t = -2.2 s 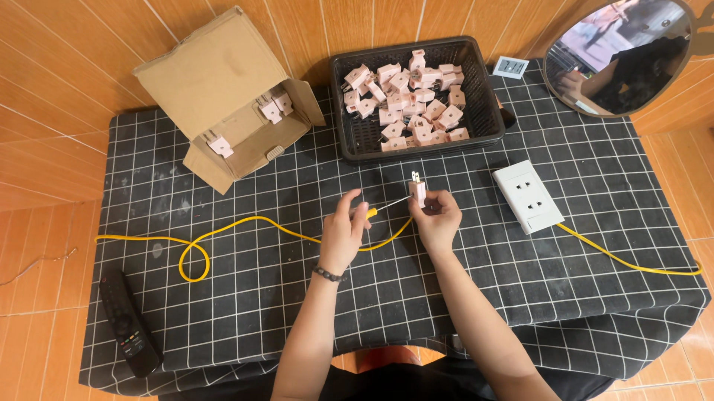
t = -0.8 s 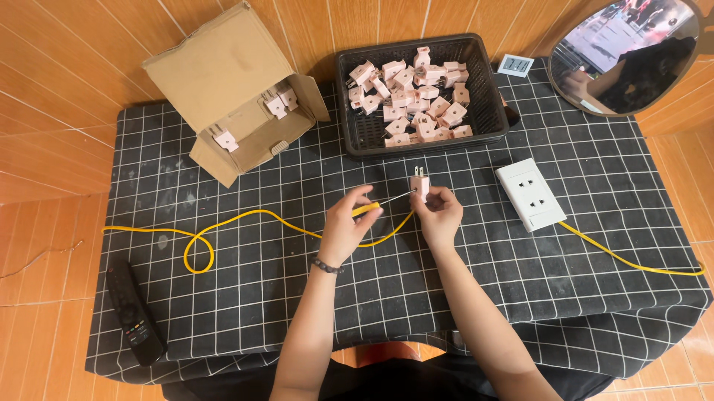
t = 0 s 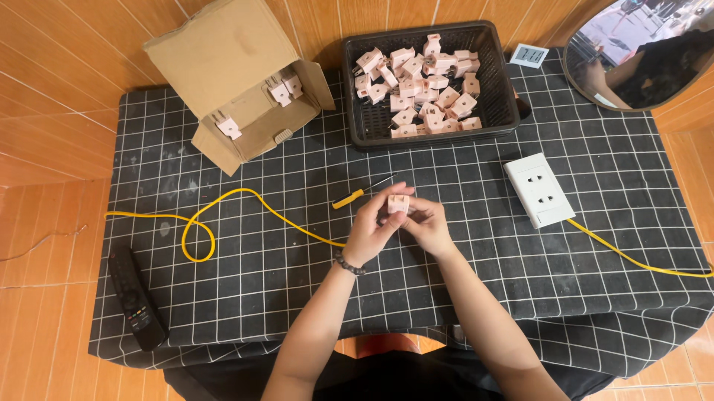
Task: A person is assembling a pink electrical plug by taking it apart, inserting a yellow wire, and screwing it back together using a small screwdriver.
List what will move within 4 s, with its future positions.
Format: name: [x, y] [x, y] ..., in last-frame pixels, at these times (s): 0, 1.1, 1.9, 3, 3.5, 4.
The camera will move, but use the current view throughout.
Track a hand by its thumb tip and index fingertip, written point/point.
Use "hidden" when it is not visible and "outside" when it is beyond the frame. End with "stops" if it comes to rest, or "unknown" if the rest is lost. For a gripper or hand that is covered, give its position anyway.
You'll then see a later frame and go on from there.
pink electrical plug: [398, 204] [420, 179] stops
small yellow-handled screwdriver: [359, 194] [363, 183] [383, 200] [379, 198] [380, 197] [359, 182]
yellow wire: [242, 189] [254, 196] stops
left hand: [408, 214]/[406, 184] [352, 184]/[352, 179] [381, 206]/[378, 198] [365, 191]/[366, 180] [382, 203]/[374, 181] [355, 191]/[360, 176]
right hand: [388, 219]/[388, 197] [414, 186]/[414, 179] [416, 184]/[421, 179] [417, 186]/[430, 178] [419, 186]/[433, 176] [417, 186]/[427, 178]

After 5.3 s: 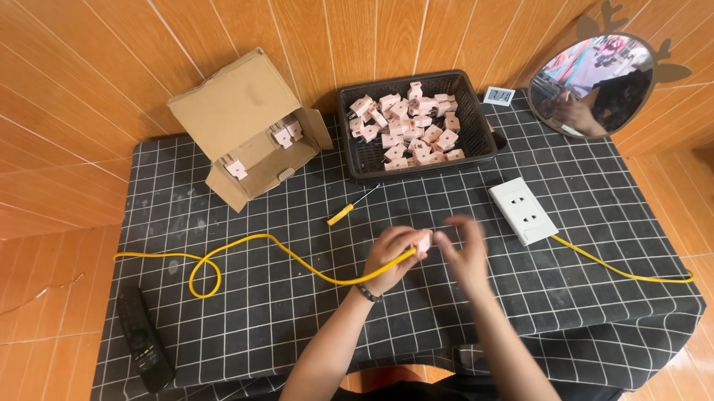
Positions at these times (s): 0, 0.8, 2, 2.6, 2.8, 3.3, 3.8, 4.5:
pink electrical plug: [423, 243] [387, 223] stops
white power strip with yellow cord: [522, 211] [424, 221] [407, 226] stops
left hand: [426, 253]/[424, 235] [389, 230]/[383, 211] [397, 247]/[389, 207] [400, 243]/[380, 197] [401, 242]/[385, 201] [400, 242]/[386, 204] [399, 241]/[378, 196] [402, 240]/[387, 199]
right hand: [435, 234]/[446, 220] [426, 247]/[424, 202] [401, 254]/[411, 203] [403, 246]/[416, 192] [403, 246]/[414, 195] [403, 244]/[411, 200] [403, 244]/[415, 192] [403, 244]/[411, 200]

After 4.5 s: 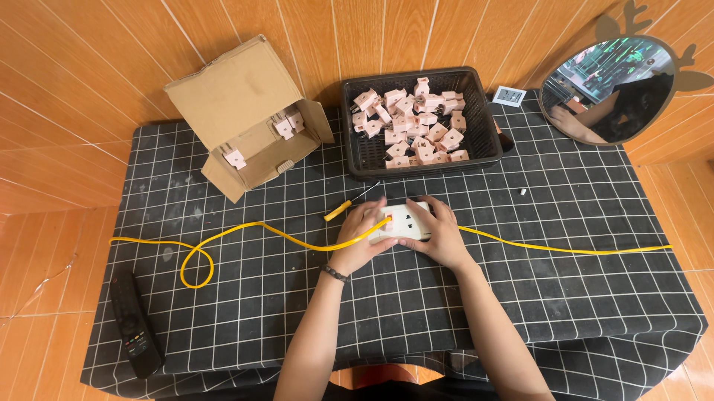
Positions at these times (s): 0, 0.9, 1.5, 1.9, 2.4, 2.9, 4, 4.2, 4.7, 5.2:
right hand: [399, 245]/[409, 200] [398, 245]/[410, 201] [399, 246]/[409, 201] [398, 244]/[413, 195] [398, 243]/[411, 198] [400, 243]/[427, 186] [399, 244]/[419, 190] [399, 244]/[412, 199] [399, 246]/[415, 194] [400, 243]/[427, 187]

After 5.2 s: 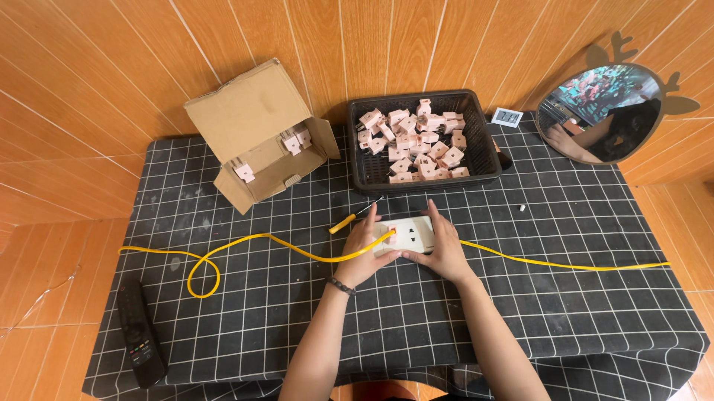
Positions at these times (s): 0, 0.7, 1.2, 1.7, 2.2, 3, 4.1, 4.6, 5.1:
pink electrical plug: [389, 235] [389, 235] [389, 235] [390, 237] [410, 237] stops
left hand: [399, 252]/[377, 206] [398, 252]/[376, 205] [399, 254]/[387, 218] [399, 239]/[397, 226] [418, 240]/[411, 227] [395, 260]/[392, 226] [397, 262]/[391, 224] [397, 263]/[391, 224] [395, 260]/[384, 215]
right hand: [402, 256]/[429, 201] [401, 257]/[425, 201] [402, 257]/[422, 208] [398, 262]/[412, 216] [399, 262]/[410, 219] [398, 264]/[414, 215] [398, 262]/[410, 214] [397, 262]/[408, 217] [399, 262]/[418, 207]

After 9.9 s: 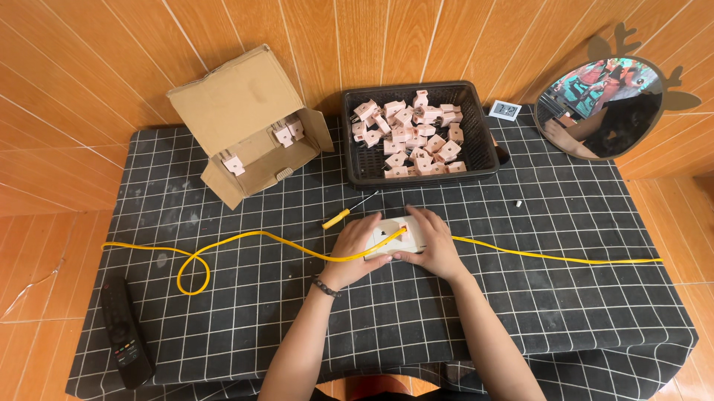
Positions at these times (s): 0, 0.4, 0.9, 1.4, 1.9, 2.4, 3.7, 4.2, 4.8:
pink electrical plug: [402, 232] [402, 232] [402, 232] [402, 232] [400, 244] [375, 231] [405, 214] [399, 217] [408, 220]
small yellow-handled screwdriver: [347, 212] [347, 212] [347, 212] [347, 212] [347, 212] [347, 212] [347, 212] [359, 215] [369, 231]
white power strip with yellow cord: [397, 236] [397, 236] [397, 236] [397, 237] [398, 239] [457, 229] [517, 231] stops
yellow wire: [258, 232] [258, 232] [258, 232] [258, 232] [256, 232] [249, 231] [249, 221] [246, 221] [253, 227]
left hand: [390, 257]/[382, 214] [389, 257]/[376, 209] [389, 257]/[379, 211] [390, 258]/[377, 213] [408, 258]/[404, 230] [382, 244]/[381, 229] [408, 264]/[414, 263] [345, 224]/[352, 213] [366, 239]/[367, 230]
right hand: [392, 258]/[408, 207] [393, 258]/[413, 203] [391, 259]/[407, 207] [394, 258]/[417, 202] [393, 264]/[401, 219] [449, 246]/[481, 218] [410, 206]/[395, 199] [412, 210]/[391, 204] [419, 209]/[396, 203]

